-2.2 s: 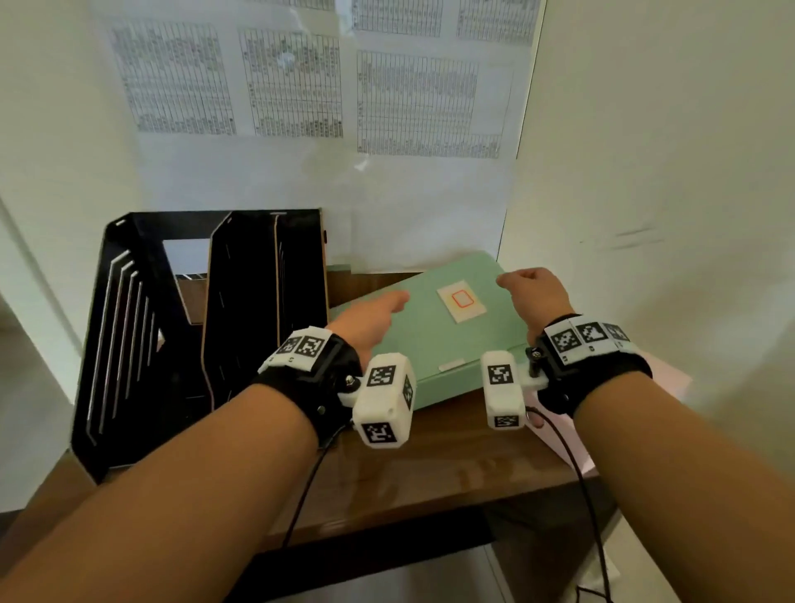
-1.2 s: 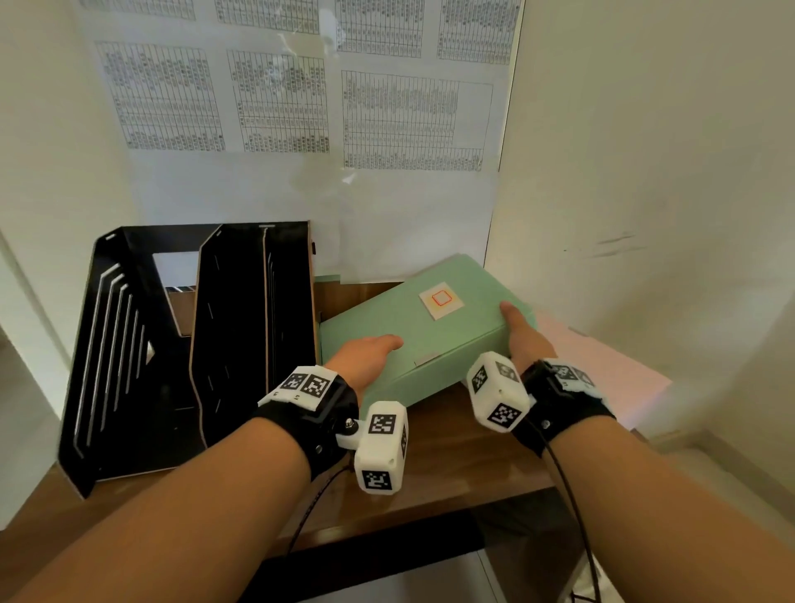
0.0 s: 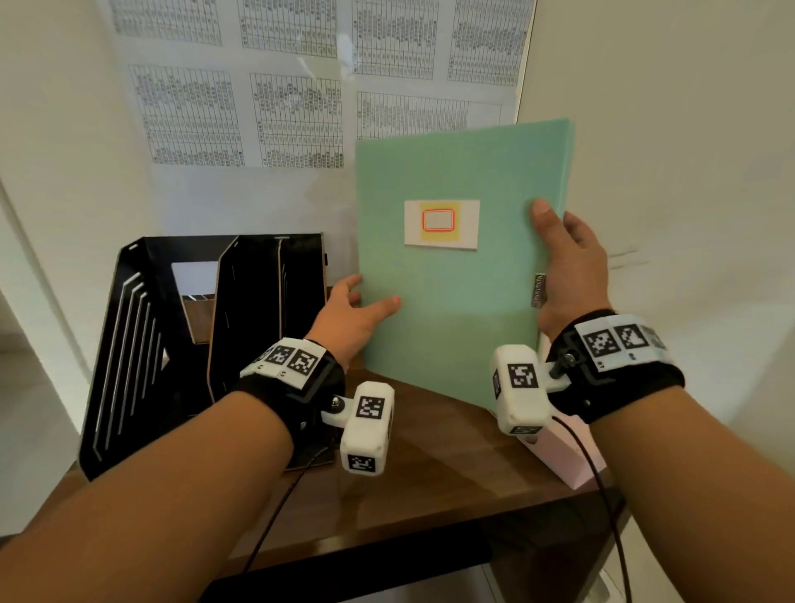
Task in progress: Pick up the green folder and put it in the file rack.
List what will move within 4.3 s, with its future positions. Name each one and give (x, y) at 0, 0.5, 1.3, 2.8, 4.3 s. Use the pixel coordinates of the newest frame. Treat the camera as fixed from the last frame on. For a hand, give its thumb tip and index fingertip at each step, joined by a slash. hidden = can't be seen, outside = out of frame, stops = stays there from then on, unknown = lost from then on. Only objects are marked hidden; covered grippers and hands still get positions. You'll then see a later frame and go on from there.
green lever arch folder: (457, 261) (467, 249) (348, 211) (18, 283) (85, 333)
left hand: (394, 299)/(360, 278) (386, 281)/(388, 261) (268, 262)/(272, 234) (130, 345)/(75, 301) (166, 369)/(81, 320)
right hand: (528, 207)/(530, 214) (582, 179)/(546, 199) (459, 174)/(460, 184) (62, 320)/(117, 244) (99, 367)/(161, 302)

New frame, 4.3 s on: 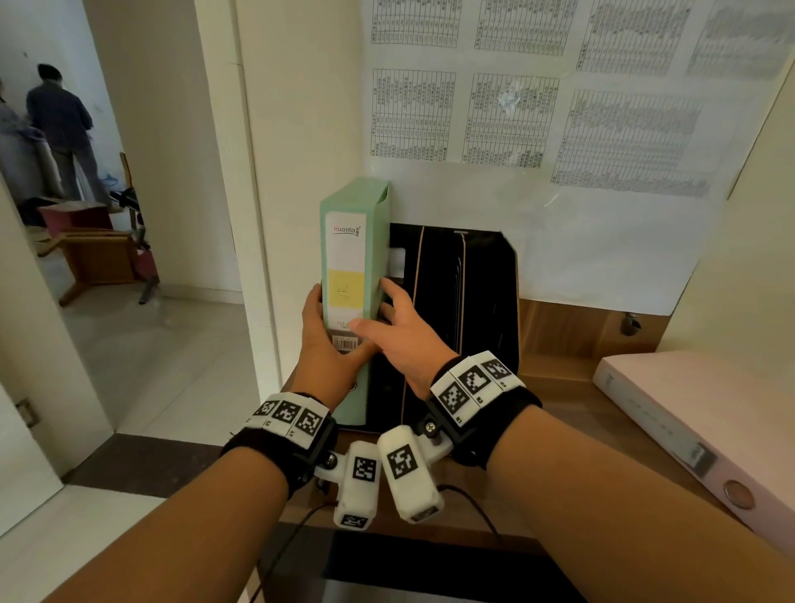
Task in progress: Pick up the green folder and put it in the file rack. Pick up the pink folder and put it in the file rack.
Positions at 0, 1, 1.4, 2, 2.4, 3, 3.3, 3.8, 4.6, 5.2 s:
pink lever arch folder: (711, 423) (711, 423) (711, 423) (711, 423) (710, 438) (643, 438) (643, 431) (662, 391) (625, 255) (491, 161)
left hand: (375, 336)/(318, 282) (649, 305)/(601, 271) (717, 392)/(688, 411) (756, 456)/(729, 473) (711, 430)/(699, 454) (662, 417)/(617, 448) (659, 409)/(612, 434) (670, 393)/(634, 401) (636, 333)/(591, 272) (532, 313)/(472, 224)
right hand: (342, 323)/(377, 276) (754, 278)/(707, 291) outside/(794, 397) (787, 427)/(779, 445) (758, 428)/(762, 433) (738, 445)/(760, 433) (738, 443)/(761, 433) (780, 416)/outside (722, 301)/(761, 286) (542, 260)/(542, 220)

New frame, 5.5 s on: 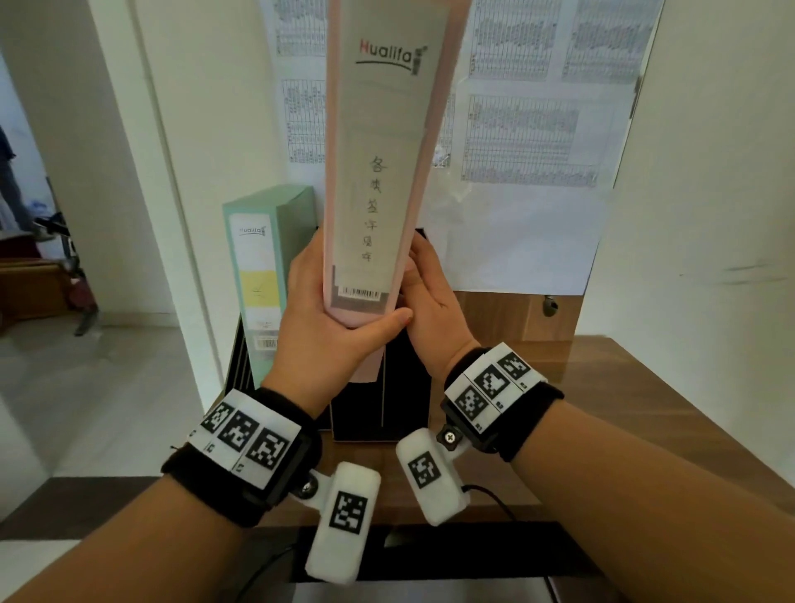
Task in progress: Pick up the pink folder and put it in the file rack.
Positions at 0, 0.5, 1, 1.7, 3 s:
pink lever arch folder: (383, 180) (358, 237) (356, 288) (356, 322) (360, 306)
left hand: (408, 310)/(343, 233) (395, 346)/(336, 277) (395, 368)/(344, 309) (380, 400)/(339, 334) (343, 369)/(332, 342)
right hand: (401, 253)/(398, 228) (386, 292)/(384, 268) (374, 310)/(369, 292) (344, 373)/(379, 319) (366, 355)/(386, 336)

